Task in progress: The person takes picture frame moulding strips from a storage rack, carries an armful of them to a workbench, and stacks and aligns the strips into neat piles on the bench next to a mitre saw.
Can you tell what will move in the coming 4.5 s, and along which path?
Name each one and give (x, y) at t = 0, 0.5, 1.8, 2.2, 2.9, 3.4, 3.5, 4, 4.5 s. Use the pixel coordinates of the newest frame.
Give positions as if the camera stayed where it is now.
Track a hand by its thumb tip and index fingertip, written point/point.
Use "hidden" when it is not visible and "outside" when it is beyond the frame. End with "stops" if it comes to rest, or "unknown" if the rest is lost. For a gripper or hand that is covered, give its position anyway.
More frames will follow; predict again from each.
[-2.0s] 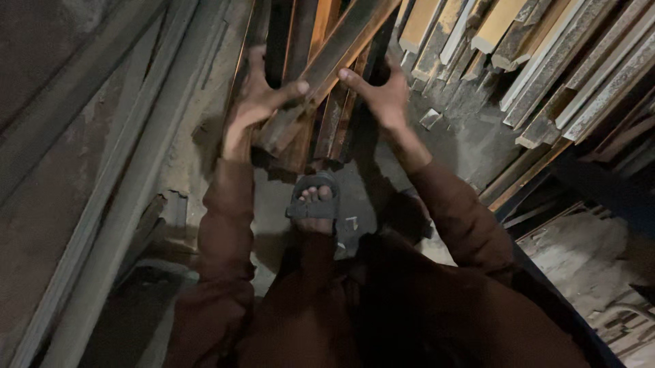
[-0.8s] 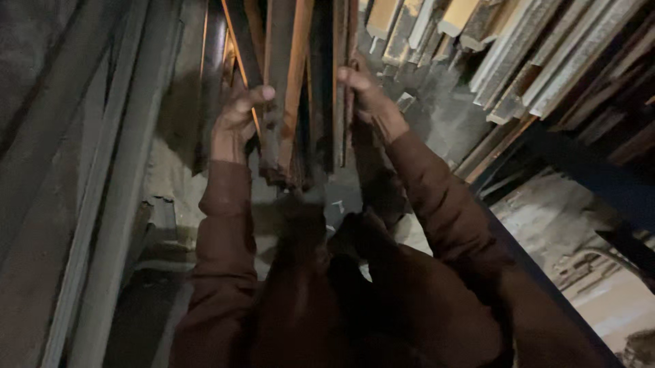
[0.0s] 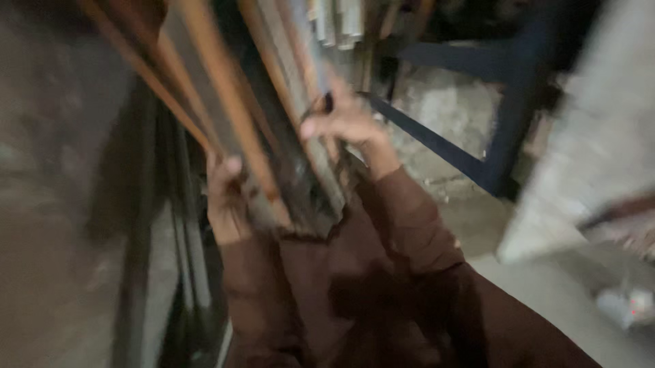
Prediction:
bundle of black and orange moulding strips: (261, 112) (438, 203) outside outside outside outside outside outside (651, 112)
left hand: (240, 166)/(224, 128) (452, 288)/(437, 235) outside outside outside/(624, 156) outside/(642, 152) (647, 176)/(635, 157) (643, 180)/(610, 180) outside/(612, 181)
right hand: (307, 129)/(321, 62) (535, 274)/(526, 174) outside outside outside outside outside outside outside

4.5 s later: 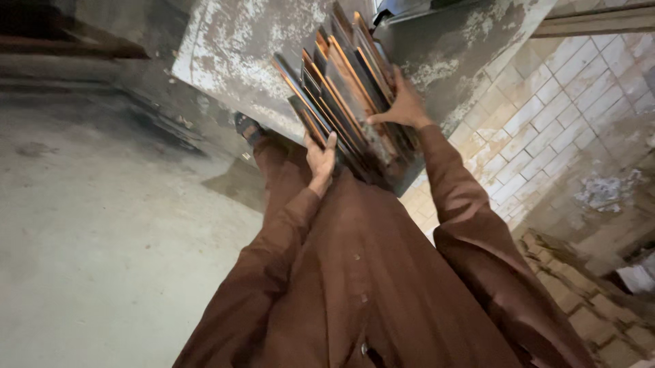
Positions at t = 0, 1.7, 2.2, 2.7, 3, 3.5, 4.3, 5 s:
bundle of black and orange moulding strips: (350, 100) (290, 61) (289, 75) stops
short mitred black and orange moulding strip: (310, 123) (209, 12) hidden hidden hidden hidden hidden hidden
left hand: (335, 132)/(306, 124) (250, 20)/outside outside (422, 132)/(434, 129) (448, 130)/(451, 121) (442, 129)/(441, 116) (445, 135)/(449, 120) (448, 135)/(455, 122)
right hand: (366, 122)/(395, 59) (350, 70)/(375, 52) (370, 213)/(380, 223) (407, 175)/(415, 172) (389, 150)/(392, 152) (357, 128)/(371, 129) (371, 129)/(377, 128) (369, 127)/(373, 127)

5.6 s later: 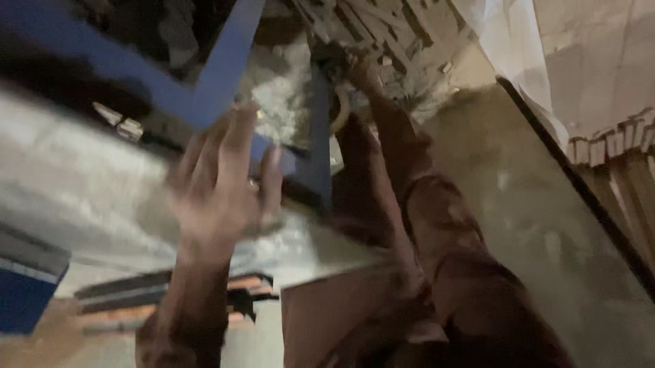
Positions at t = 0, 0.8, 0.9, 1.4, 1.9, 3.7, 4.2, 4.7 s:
black and orange moulding strip: hidden (99, 343) (99, 343) (88, 348) (111, 319) (165, 240) hidden (183, 355)
left hand: (270, 143)/(246, 111) outside/(267, 360) outside (150, 350)/(120, 352) (162, 323)/(119, 321) (187, 298)/(154, 296) (182, 295)/(149, 295) (175, 340)/(168, 321)
right hand: (328, 55)/(340, 29) outside (278, 366)/(258, 363) (139, 330)/(92, 318) (178, 312)/(134, 286) (200, 202)/(150, 203) unknown

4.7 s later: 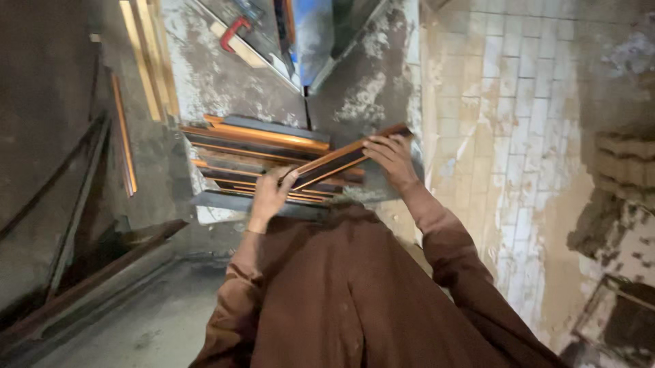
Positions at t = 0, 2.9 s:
left hand: (294, 174)/(292, 164) (267, 206)/(242, 194)

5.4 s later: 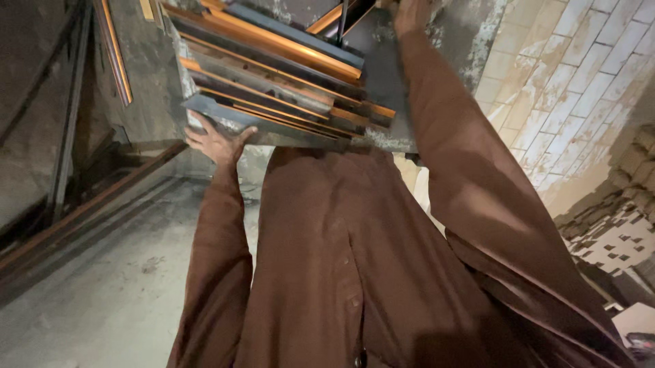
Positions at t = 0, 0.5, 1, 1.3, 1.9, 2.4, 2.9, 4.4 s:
black and orange moulding strip: hidden hidden (405, 4) (407, 19) (410, 54) (388, 135) (381, 159) (362, 160)
left hand: (262, 121)/(176, 96) (205, 111)/(162, 87) (331, 17)/(318, 6) (342, 10)/outside (337, 43)/outside (331, 147)/(307, 124) (314, 177)/(278, 163) (267, 173)/(245, 173)

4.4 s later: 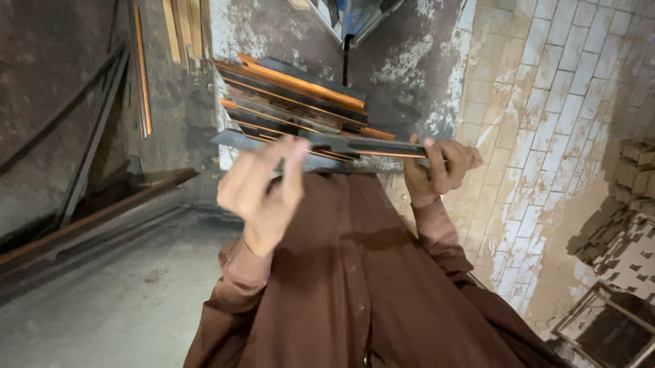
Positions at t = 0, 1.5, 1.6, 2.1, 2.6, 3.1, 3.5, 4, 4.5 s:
black and orange moulding strip: (377, 147) (385, 123) (369, 119) (336, 58) (331, 57) (327, 54) stops
left hand: (306, 143)/(290, 140) (359, 118)/(370, 63) (342, 112)/(345, 81) (319, 20)/(303, 10) (332, 55)/(316, 17) (334, 42)/(315, 6) (331, 35)/(313, 5) (327, 38)/(319, 4) (332, 45)/(321, 2)
right hand: (414, 136)/(426, 141) (400, 139)/(417, 115) (389, 138)/(400, 109) (365, 74)/(368, 66) (353, 79)/(360, 71) (351, 79)/(359, 70) (356, 77)/(357, 74) (354, 80)/(357, 78) (353, 82)/(357, 80)

